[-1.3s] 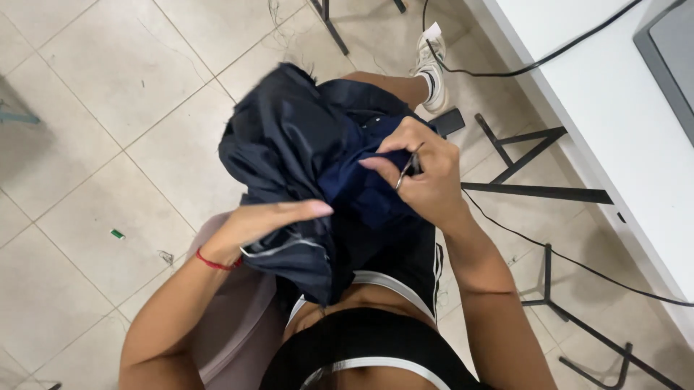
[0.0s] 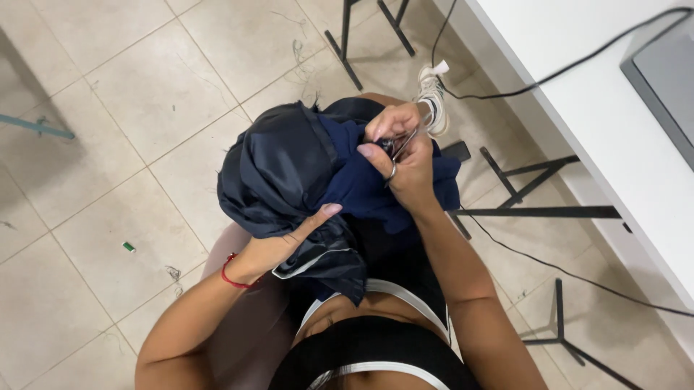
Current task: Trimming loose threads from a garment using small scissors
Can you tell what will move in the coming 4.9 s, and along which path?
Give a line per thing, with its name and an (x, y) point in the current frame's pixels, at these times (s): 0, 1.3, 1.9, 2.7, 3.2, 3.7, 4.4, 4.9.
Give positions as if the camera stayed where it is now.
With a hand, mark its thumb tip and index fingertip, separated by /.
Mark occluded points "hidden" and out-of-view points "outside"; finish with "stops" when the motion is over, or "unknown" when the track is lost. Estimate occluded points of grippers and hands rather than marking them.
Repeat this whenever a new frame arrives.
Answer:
navy blue garment: (323, 184) (318, 200) (318, 200) stops
small metal scissors: (399, 149) (379, 258) (399, 257) (393, 259) (396, 258) (395, 256) (397, 258) (452, 250)
left hand: (344, 206)/(340, 175) (320, 234)/(336, 212) (328, 235)/(340, 209) (336, 233)/(343, 203) (340, 233)/(344, 202) (348, 232)/(348, 198) (355, 231)/(350, 199) (356, 227)/(347, 195)
right hand: (357, 142)/(376, 135) (367, 311)/(350, 259) (389, 309)/(375, 264) (371, 300)/(369, 262) (370, 285)/(375, 267) (369, 283)/(380, 265) (371, 290)/(381, 271) (390, 270)/(404, 241)

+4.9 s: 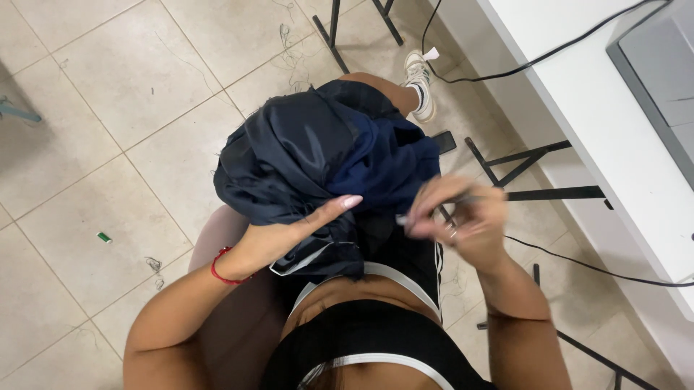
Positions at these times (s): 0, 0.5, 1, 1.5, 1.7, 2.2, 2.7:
small metal scissors: (452, 217) (438, 189) (434, 193) (431, 193) (430, 194) (425, 273) (388, 256)
right hand: (392, 237)/(404, 210) (385, 188)/(403, 188) (382, 197)/(400, 196) (380, 201)/(397, 199) (377, 201)/(394, 199) (409, 311)/(398, 264) (366, 307)/(364, 264)

